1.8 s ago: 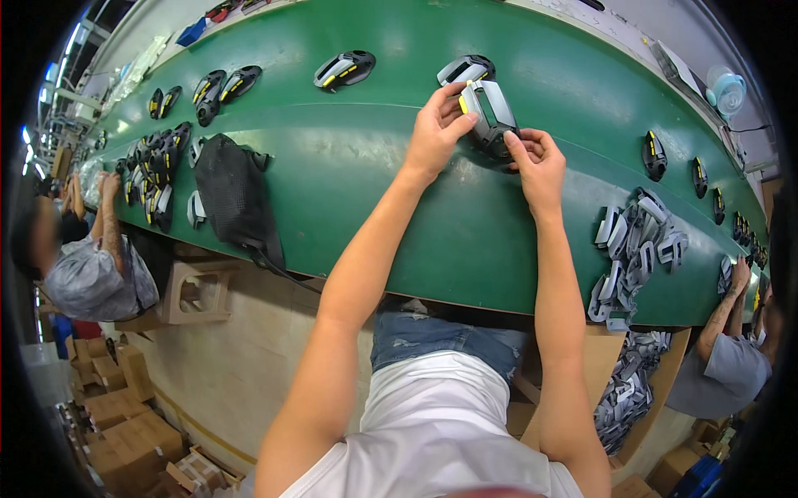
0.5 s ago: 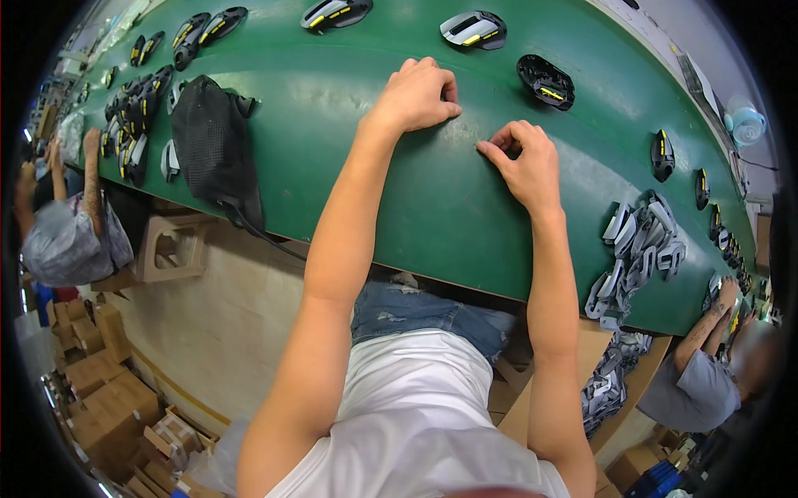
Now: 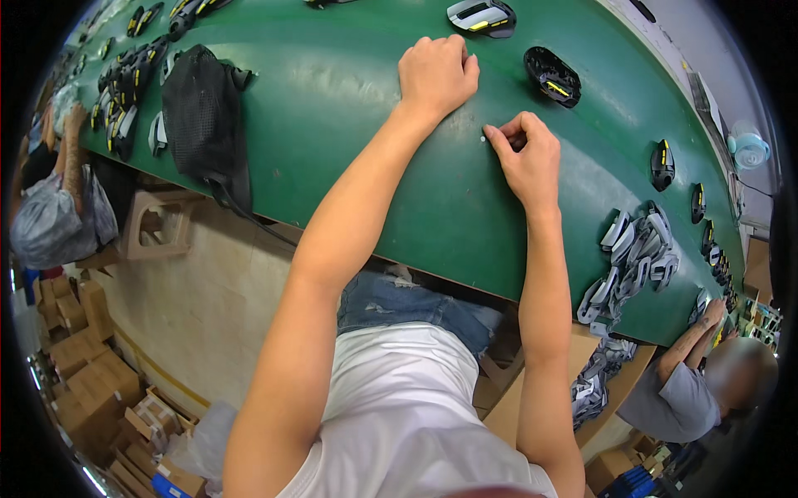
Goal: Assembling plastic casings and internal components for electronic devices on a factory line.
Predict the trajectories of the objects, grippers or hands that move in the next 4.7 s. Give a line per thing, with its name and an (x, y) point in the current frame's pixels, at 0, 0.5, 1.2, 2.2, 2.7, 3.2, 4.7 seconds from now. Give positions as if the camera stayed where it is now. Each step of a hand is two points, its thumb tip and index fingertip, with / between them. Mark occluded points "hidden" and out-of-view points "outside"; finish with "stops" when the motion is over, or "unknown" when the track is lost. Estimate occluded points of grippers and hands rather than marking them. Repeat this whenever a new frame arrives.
left hand: (474, 60)/(460, 63) (473, 57)/(461, 60) (472, 60)/(460, 62) (513, 84)/(506, 83) (534, 107)/(531, 108) (539, 108)/(529, 112) (544, 130)/(521, 134)
right hand: (491, 133)/(510, 140) (490, 141)/(510, 145) (491, 142)/(511, 146) (520, 112)/(513, 124) (539, 109)/(532, 116) (538, 112)/(532, 115) (542, 133)/(532, 122)

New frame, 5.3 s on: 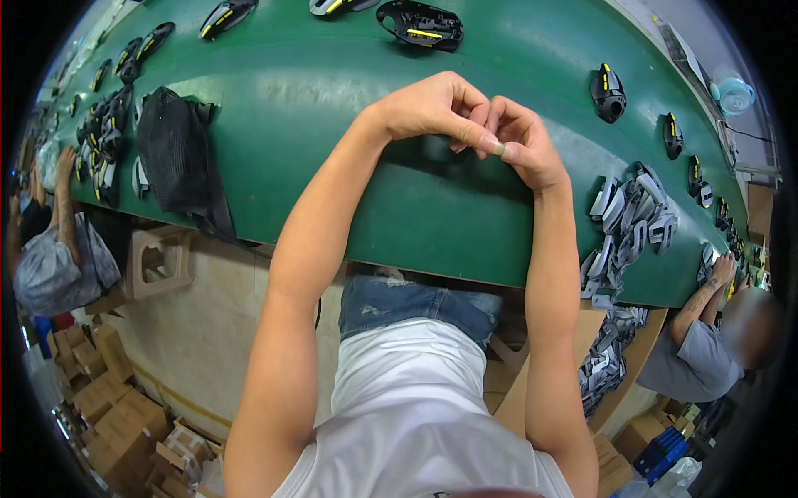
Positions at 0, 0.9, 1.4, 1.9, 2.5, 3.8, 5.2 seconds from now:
left hand: (495, 148)/(470, 140) (496, 152)/(469, 144) (497, 159)/(474, 160) (495, 149)/(474, 156) (492, 148)/(476, 157) (572, 484)/(596, 491) (609, 304)/(634, 300)
right hand: (500, 150)/(489, 129) (487, 154)/(494, 136) (488, 155)/(500, 145) (489, 146)/(495, 145) (485, 147)/(492, 145) (478, 86)/(460, 105) (465, 86)/(450, 97)

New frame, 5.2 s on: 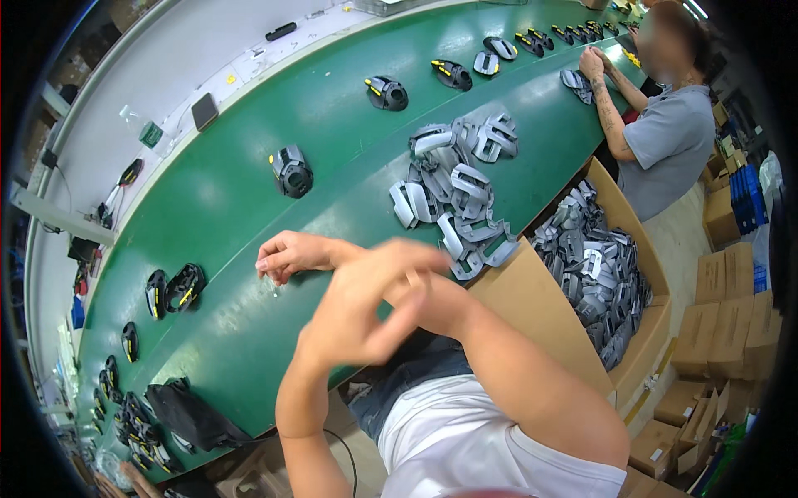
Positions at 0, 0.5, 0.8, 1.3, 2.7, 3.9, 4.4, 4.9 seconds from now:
grey plastic mouse button cover: (405, 203) (415, 202) (367, 200) (254, 253) (292, 260) (291, 264) stops
left hand: (418, 299)/(432, 273) (422, 233)/(416, 179) (374, 226)/(358, 174) (273, 255)/(245, 236) (269, 247)/(277, 249) (270, 248)/(283, 256) stops
right hand: (259, 268)/(265, 277) (262, 262)/(267, 273) (259, 263)/(264, 271) (261, 241)/(261, 251) (280, 235)/(287, 246) (280, 236)/(295, 249) (282, 235)/(297, 250) (277, 246)/(290, 257)

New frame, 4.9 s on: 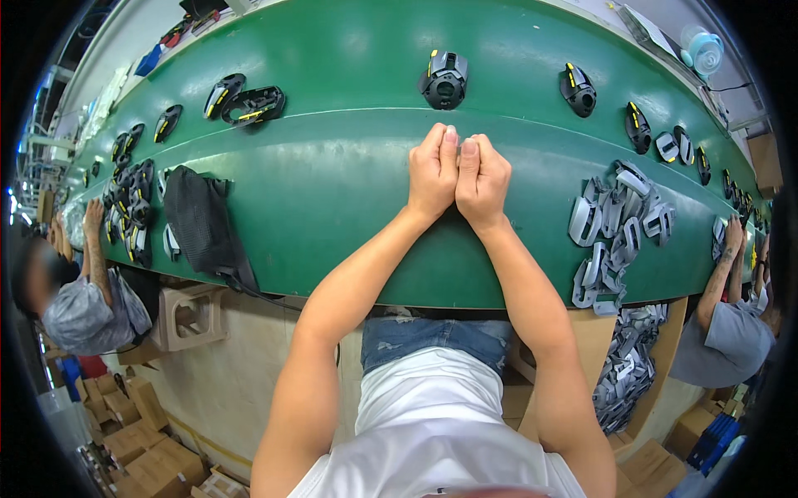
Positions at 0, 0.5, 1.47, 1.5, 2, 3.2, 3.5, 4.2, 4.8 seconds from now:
grey plastic mouse button cover: (464, 168) (463, 169) (449, 174) (449, 174) (454, 174) (463, 123) (463, 130) (620, 95) (606, 104)
left hand: (453, 134)/(451, 150) (453, 133)/(457, 146) (459, 132)/(447, 137) (459, 131)/(447, 137) (461, 130)/(450, 138) (448, 124)/(442, 117) (452, 132)/(446, 122) (459, 134)/(458, 129) (466, 134)/(464, 131)
right hand: (473, 139)/(470, 157) (480, 133)/(474, 157) (464, 144)/(462, 146) (464, 144)/(462, 147) (464, 146)/(461, 150) (475, 126)/(478, 106) (466, 132)/(477, 103) (624, 87)/(630, 83) (616, 96)/(616, 96)

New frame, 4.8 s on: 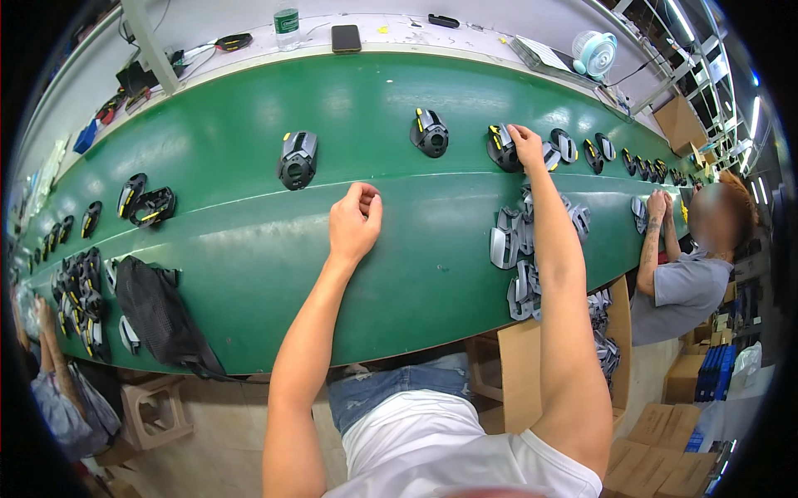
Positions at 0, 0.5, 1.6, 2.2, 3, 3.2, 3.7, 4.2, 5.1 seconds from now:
grey plastic mouse button cover: (503, 136) (486, 134) (386, 196) (384, 198) (389, 198) (392, 199) (392, 209) hidden hidden
black mouse shell with yellow buttons: (504, 148) (487, 148) (350, 236) (352, 237) (370, 230) (374, 231) (379, 227) (360, 213) (377, 214)
left hand: (379, 198)/(377, 196) (378, 198)/(376, 196) (365, 179)/(369, 194) (384, 193)/(378, 198) (388, 198)/(384, 198) (400, 209)/(388, 207) (379, 192)/(386, 191) (349, 176)/(366, 188) (353, 178)/(359, 200)
right hand: (510, 126)/(511, 126) (477, 142)/(488, 120) (394, 205)/(397, 179) (389, 214)/(385, 198) (401, 201)/(398, 189) (408, 199)/(405, 190) (403, 201)/(406, 195) (398, 214)/(396, 183) (390, 206)/(396, 213)

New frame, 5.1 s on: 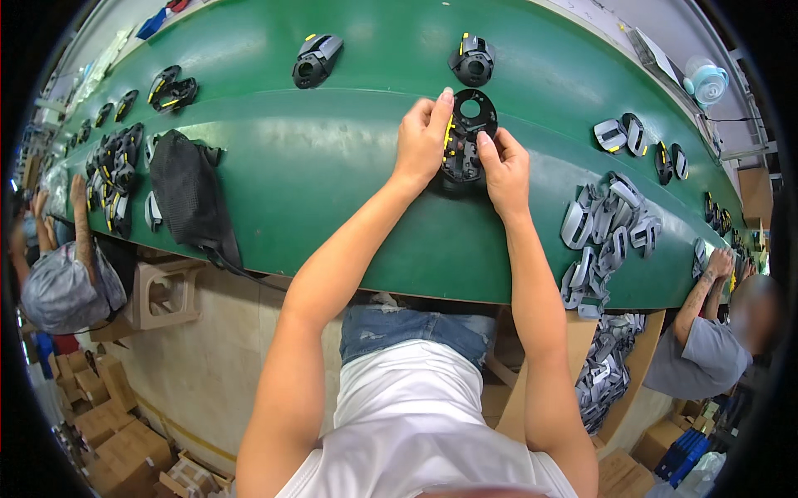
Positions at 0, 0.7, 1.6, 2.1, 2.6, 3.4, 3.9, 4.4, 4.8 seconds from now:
black mouse shell with yellow buttons: (468, 137) (477, 144) (479, 149) (481, 147) (468, 131) (528, 73) stops
left hand: (449, 93)/(448, 119) (465, 109)/(448, 111) (463, 105)/(463, 136) (459, 107)/(460, 139) (437, 90)/(462, 120) (477, 124)/(473, 118) (493, 161)/(496, 146) (568, 235)/(589, 201) (553, 240)/(580, 198)
right hand: (479, 136)/(482, 147) (477, 148)/(480, 137) (480, 148)/(483, 134) (478, 149)/(480, 136) (478, 146)/(479, 131) (474, 138)/(484, 112) (472, 143)/(473, 129) (474, 131)/(476, 125) (467, 129)/(467, 125)

